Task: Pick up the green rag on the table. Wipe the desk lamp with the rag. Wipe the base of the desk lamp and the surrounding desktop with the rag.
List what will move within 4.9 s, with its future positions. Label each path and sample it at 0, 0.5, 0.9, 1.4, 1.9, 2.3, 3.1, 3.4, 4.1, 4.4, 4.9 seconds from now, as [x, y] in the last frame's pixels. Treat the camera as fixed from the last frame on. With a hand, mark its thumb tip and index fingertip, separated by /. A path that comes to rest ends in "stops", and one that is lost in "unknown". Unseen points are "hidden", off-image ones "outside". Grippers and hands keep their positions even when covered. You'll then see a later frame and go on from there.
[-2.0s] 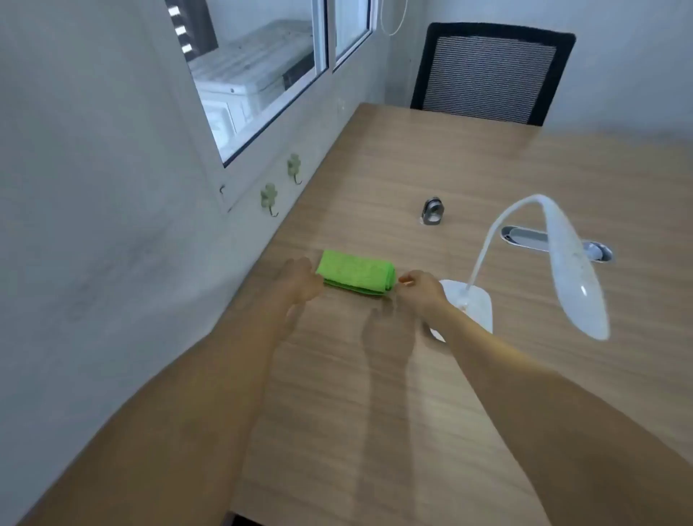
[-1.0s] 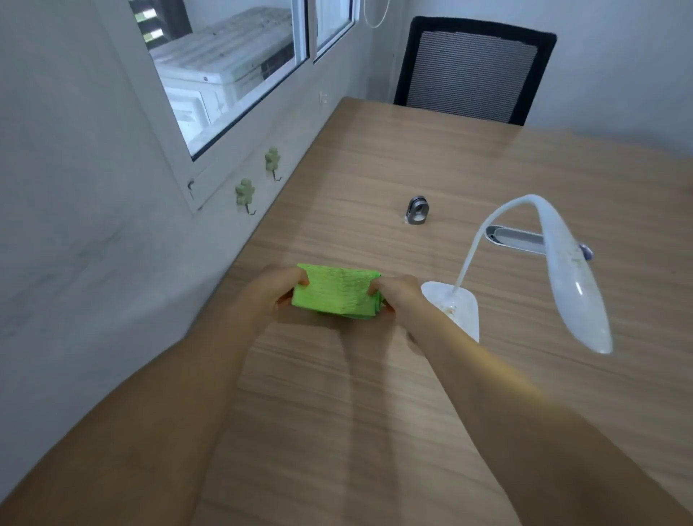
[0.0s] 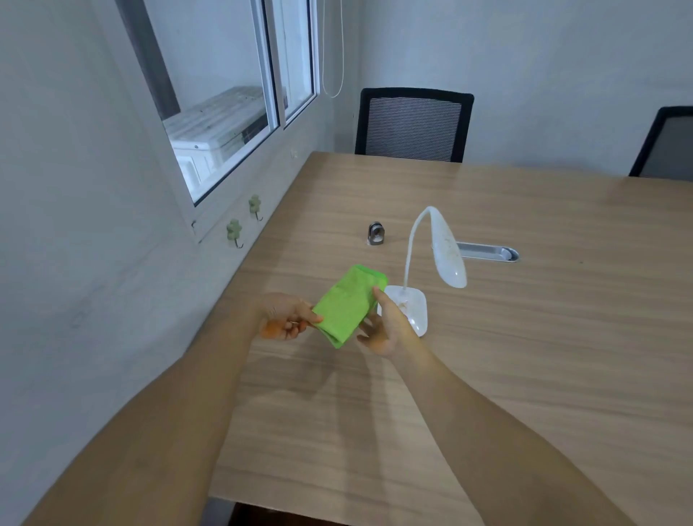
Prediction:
green rag: [350, 305] [388, 318] [484, 300] [481, 208] [455, 263] [487, 290] [474, 317] [472, 348] [403, 304] [403, 316] [409, 311]
left hand: [321, 323]/[317, 316] [352, 322]/[348, 320] [419, 206]/[406, 216] [441, 203]/[429, 211] [435, 204]/[427, 212] [436, 206]/[430, 210] [439, 214]/[435, 214] [435, 200]/[426, 211] [337, 347]/[331, 324] stops
right hand: [368, 287]/[358, 298] [386, 316]/[387, 312] [490, 286]/[478, 284] [504, 238]/[476, 196] [502, 273]/[449, 248] [534, 296]/[472, 272] [508, 331]/[462, 316] [501, 350]/[452, 349] [414, 312]/[402, 298] [418, 331]/[399, 313] [424, 324]/[406, 304]

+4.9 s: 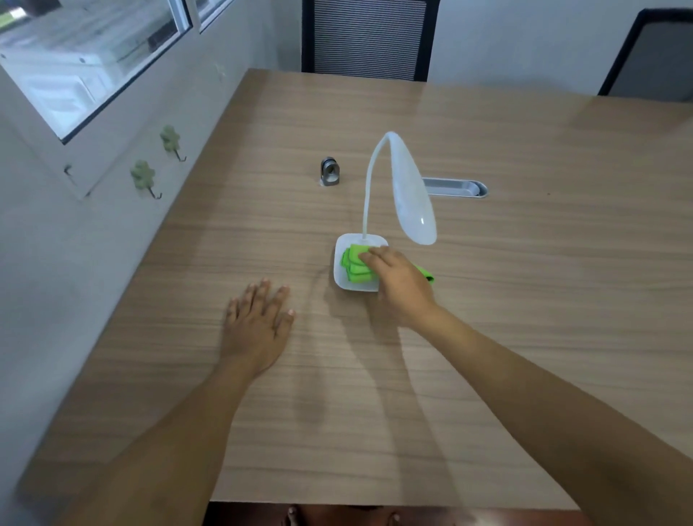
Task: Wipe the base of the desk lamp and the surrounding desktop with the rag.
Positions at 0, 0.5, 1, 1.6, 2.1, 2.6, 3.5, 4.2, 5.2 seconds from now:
green rag: [369, 265] [356, 303] [356, 268] [362, 267] [387, 251] [388, 250] [344, 277] [341, 284] [292, 243]
left hand: [287, 311]/[282, 285] [288, 312]/[282, 287] [287, 313]/[283, 288] [287, 312]/[281, 286] [286, 312]/[281, 286] [287, 311]/[282, 286] [287, 312]/[284, 289] [289, 312]/[284, 287] [280, 323]/[274, 299]
right hand: [386, 279]/[366, 256] [373, 317]/[354, 305] [348, 288]/[348, 295] [380, 289]/[360, 270] [399, 262]/[384, 239] [395, 258]/[384, 237] [327, 287]/[326, 300] [353, 307]/[339, 287] [274, 261]/[276, 236]

